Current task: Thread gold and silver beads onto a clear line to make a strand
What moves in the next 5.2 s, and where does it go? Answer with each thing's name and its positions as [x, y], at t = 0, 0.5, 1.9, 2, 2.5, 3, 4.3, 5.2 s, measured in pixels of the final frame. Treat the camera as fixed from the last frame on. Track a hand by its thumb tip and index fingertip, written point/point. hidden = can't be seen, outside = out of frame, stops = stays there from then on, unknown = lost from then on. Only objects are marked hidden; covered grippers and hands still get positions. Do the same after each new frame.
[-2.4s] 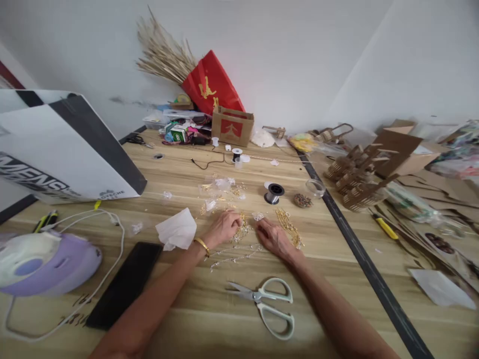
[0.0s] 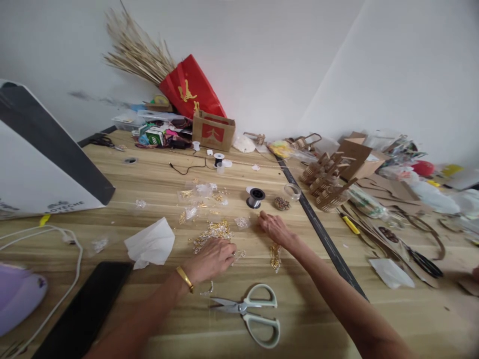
right hand: [265, 223]/[261, 226] [266, 224]/[264, 225] [266, 220]/[263, 223] [267, 217]/[265, 220] [270, 224]/[269, 227] [238, 267]/[229, 263] [237, 286]/[231, 274] [233, 281]/[231, 284]

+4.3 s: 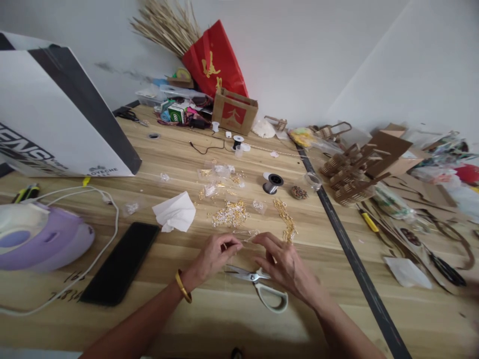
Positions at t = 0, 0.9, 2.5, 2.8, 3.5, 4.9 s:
beaded strand on clear line: [245, 241] [246, 245] [232, 244] [239, 233] [231, 241] [233, 242]
white-handled scissors: [256, 278] [256, 278] [256, 293] stops
right hand: [256, 257]/[250, 245] [251, 252]/[249, 255] [248, 246]/[246, 248] stops

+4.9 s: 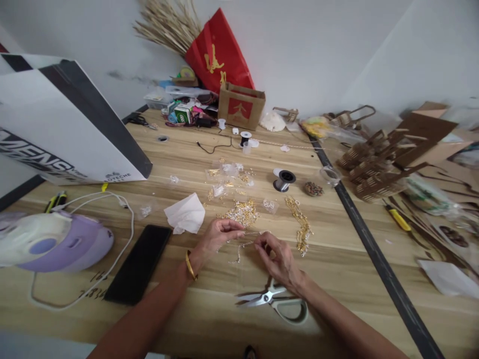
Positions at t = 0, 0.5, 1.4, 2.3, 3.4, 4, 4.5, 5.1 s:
beaded strand on clear line: [243, 244] [244, 242] [233, 252] [235, 243] [238, 247] [244, 247] stops
left hand: [245, 234]/[243, 230] [245, 235]/[245, 232] [223, 257]/[229, 263] [225, 250]/[228, 255] [234, 256]/[233, 260] [242, 252]/[242, 258] [245, 239]/[246, 243] [243, 249]/[242, 252]
right hand: [258, 246]/[256, 250] [254, 236]/[254, 240] [240, 263]/[238, 266] [240, 261]/[238, 263] [240, 261]/[239, 263] [241, 256]/[247, 262] [246, 247]/[246, 252] [244, 253]/[239, 253]

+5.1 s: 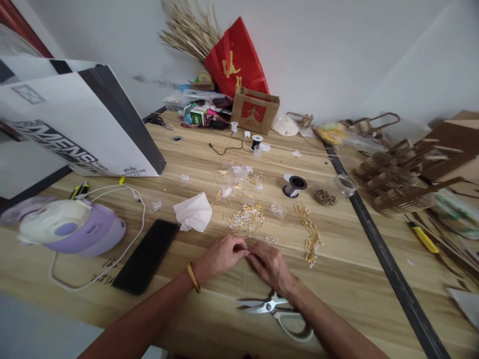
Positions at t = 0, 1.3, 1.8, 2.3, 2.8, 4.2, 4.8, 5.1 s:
left hand: [247, 252]/[246, 255] [243, 254]/[244, 257] [239, 255]/[243, 258] [240, 238]/[241, 243] [243, 241]/[243, 245] stops
right hand: [248, 256]/[243, 256] [248, 256]/[247, 261] [247, 256]/[243, 258] [255, 253]/[252, 237] [257, 247]/[251, 243] [258, 246]/[254, 246] [257, 248]/[253, 248] [258, 249]/[254, 250]

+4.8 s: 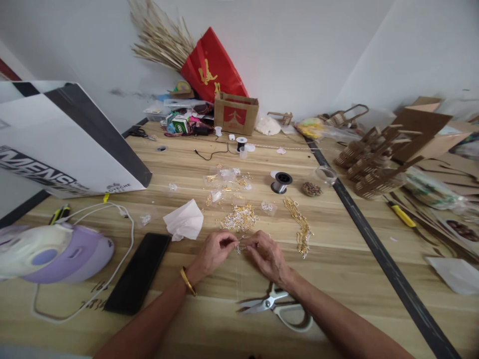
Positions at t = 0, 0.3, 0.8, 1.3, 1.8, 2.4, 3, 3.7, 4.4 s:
left hand: [237, 242]/[238, 247] [238, 243]/[239, 247] [239, 244]/[240, 248] [240, 245]/[241, 249] [240, 246]/[241, 249] [240, 246]/[241, 249] [242, 253]/[243, 256] [228, 244]/[229, 249] [238, 246]/[239, 249]
right hand: [249, 248]/[245, 248] [250, 249]/[246, 250] [249, 250]/[246, 252] [247, 251]/[246, 254] [247, 251]/[246, 253] [248, 249]/[246, 252] [250, 245]/[249, 249] [246, 250]/[245, 255] [244, 256]/[242, 258]

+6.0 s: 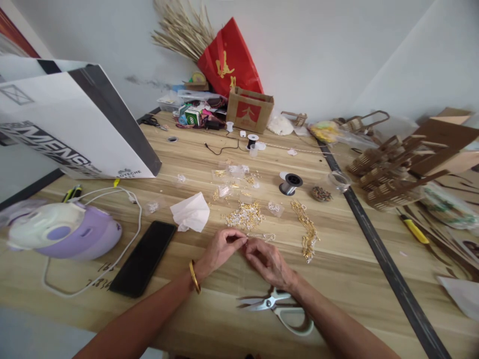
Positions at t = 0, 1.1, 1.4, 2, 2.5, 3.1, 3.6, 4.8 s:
right hand: [249, 256]/[248, 260] [250, 255]/[249, 258] [256, 248]/[254, 250] [257, 249]/[256, 251] [256, 249]/[255, 250] stops

